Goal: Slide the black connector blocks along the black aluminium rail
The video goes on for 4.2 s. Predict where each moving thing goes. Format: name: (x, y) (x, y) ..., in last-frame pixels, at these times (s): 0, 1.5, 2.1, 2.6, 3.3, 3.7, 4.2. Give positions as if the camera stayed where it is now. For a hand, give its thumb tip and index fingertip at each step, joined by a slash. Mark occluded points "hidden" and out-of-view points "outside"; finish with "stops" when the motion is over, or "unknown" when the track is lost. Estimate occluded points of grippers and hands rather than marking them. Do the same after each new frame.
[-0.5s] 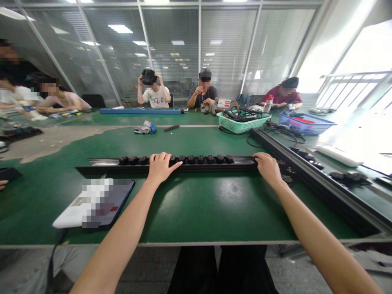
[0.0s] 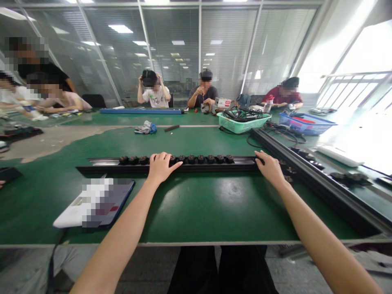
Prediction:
black connector block: (260, 160) (263, 159) (264, 159) (265, 160) stops
right hand: (256, 159)/(254, 152) (260, 158)/(259, 154) (262, 158)/(259, 153) stops

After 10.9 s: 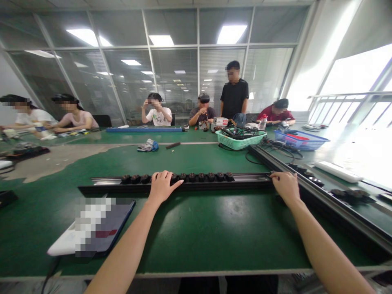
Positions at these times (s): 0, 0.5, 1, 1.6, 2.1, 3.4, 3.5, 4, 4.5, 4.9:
right hand: (275, 177)/(269, 177) (276, 178)/(271, 176) (276, 178)/(272, 176) (272, 175)/(268, 169) (230, 186)/(225, 175) stops

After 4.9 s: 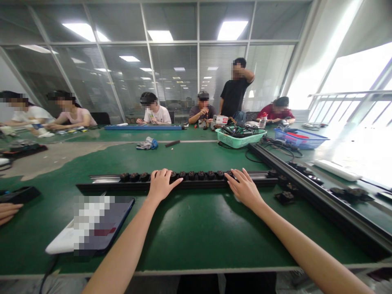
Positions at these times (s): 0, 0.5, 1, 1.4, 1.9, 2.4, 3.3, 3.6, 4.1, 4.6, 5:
black connector block: (232, 175) (233, 175) (234, 174) (235, 175) (235, 175) (236, 175) (239, 175) stops
right hand: (230, 183)/(225, 175) (233, 182)/(229, 174) (234, 182)/(230, 174) (235, 181)/(231, 174) (235, 181)/(231, 174) (235, 181)/(231, 174) (239, 179)/(235, 174) (240, 179)/(236, 174) (239, 176)/(235, 174) (240, 176)/(236, 174) (239, 176)/(236, 168)

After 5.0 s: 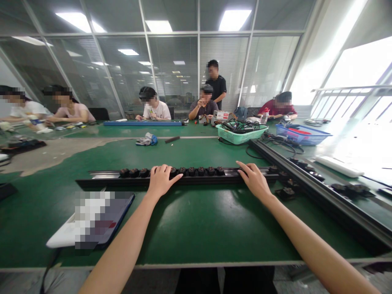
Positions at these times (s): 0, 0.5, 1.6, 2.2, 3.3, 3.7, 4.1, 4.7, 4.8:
black connector block: (243, 171) (245, 171) (246, 171) (248, 171) (250, 171) stops
right hand: (240, 171)/(238, 163) (241, 169)/(242, 168) (244, 169)/(244, 169) (246, 169)/(246, 169) (248, 169)/(248, 169) stops

